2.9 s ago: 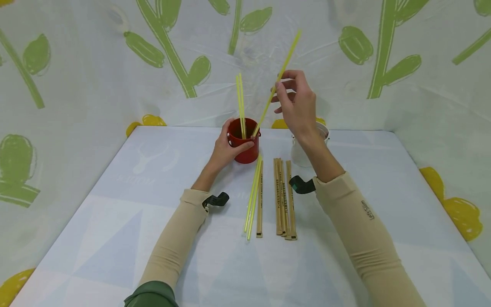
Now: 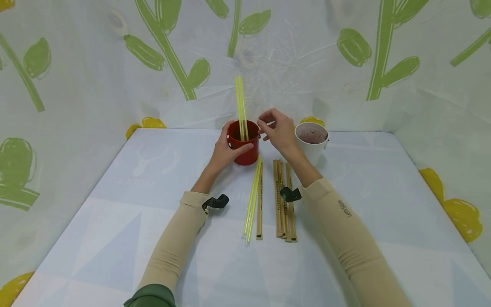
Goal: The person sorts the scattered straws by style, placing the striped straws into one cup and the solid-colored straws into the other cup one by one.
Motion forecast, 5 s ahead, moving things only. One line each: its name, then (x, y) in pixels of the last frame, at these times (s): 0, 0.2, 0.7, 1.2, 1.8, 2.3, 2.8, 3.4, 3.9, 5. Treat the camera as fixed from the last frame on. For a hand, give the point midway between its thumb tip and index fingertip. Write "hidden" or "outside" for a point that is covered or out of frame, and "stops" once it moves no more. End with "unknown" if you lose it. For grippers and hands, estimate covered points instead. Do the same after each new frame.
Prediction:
yellow plastic straw: (254, 202) (254, 202) (254, 202) (254, 202) (254, 202) (254, 202) (254, 202) (257, 203) (265, 206) (268, 207)
brown paper-wrapped straw: (260, 200) (260, 200) (260, 200) (260, 200) (260, 200) (260, 200) (260, 200) (262, 202) (268, 204) (271, 205)
right hand: (258, 120) (261, 120) (267, 124) (262, 138) (255, 154) (251, 167) (247, 175) (251, 183) stops

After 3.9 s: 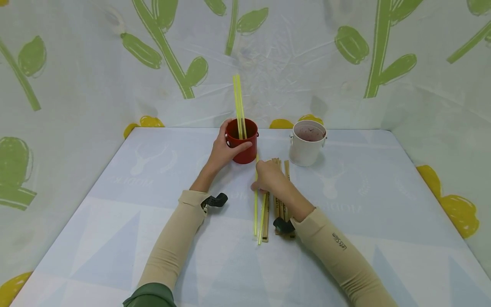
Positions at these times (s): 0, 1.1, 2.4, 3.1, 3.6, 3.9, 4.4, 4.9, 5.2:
yellow plastic straw: (255, 197) (259, 197) (260, 192) (258, 181) (259, 178) (260, 172) (261, 154) (266, 131) (264, 118)
right hand: (253, 184) (253, 183) (254, 172) (254, 161) (256, 158) (258, 152) (259, 143) (261, 130) (258, 117)

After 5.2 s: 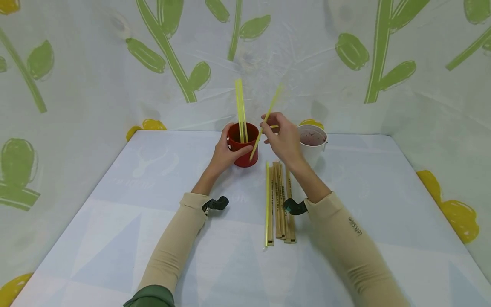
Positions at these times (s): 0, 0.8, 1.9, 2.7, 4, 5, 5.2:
yellow plastic straw: (265, 122) (269, 89) (256, 99) (251, 118) (241, 117) hidden hidden
right hand: (260, 120) (264, 88) (252, 103) (247, 124) (253, 124) (262, 139) (263, 145)

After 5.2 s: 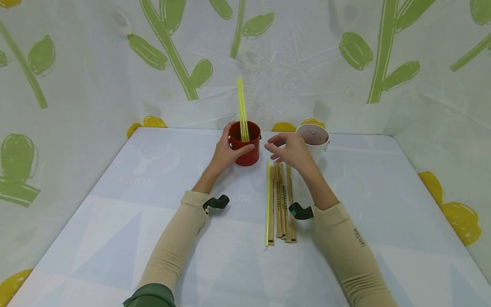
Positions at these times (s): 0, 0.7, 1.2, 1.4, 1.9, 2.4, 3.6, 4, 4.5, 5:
yellow plastic straw: (268, 206) (268, 206) (268, 206) (266, 206) (265, 207) (263, 207) (268, 190) (268, 183) (267, 174) (267, 172)
right hand: (265, 144) (264, 165) (261, 176) (261, 179) (260, 180) (256, 178) (263, 161) (263, 157) (264, 149) (265, 149)

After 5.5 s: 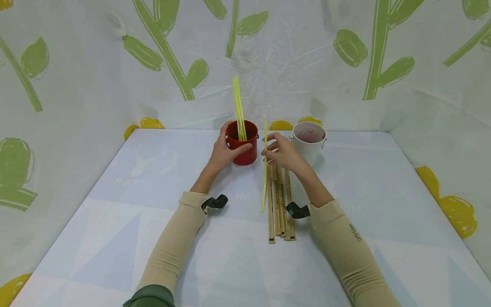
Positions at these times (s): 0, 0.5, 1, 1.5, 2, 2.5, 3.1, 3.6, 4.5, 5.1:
yellow plastic straw: (265, 166) (266, 162) (272, 136) (277, 116) (270, 81) (259, 82) (252, 110) (249, 117) (247, 114) (247, 114)
right hand: (263, 146) (265, 142) (272, 126) (277, 108) (269, 74) (256, 76) (250, 105) (248, 114) (256, 124) (257, 135)

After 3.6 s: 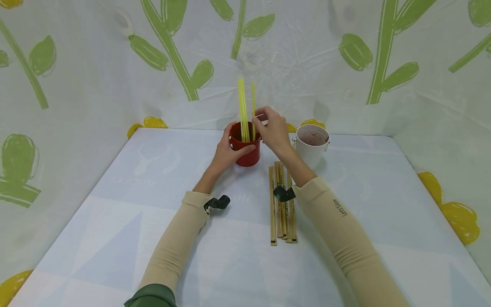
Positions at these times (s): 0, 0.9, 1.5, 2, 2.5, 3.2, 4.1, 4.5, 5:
left hand: (244, 134) (243, 134) (243, 134) (243, 134) (244, 132) (247, 121) (265, 131) (266, 132) (272, 140)
right hand: (252, 115) (260, 125) (261, 137) (260, 138) (279, 126) (304, 125) (308, 131) stops

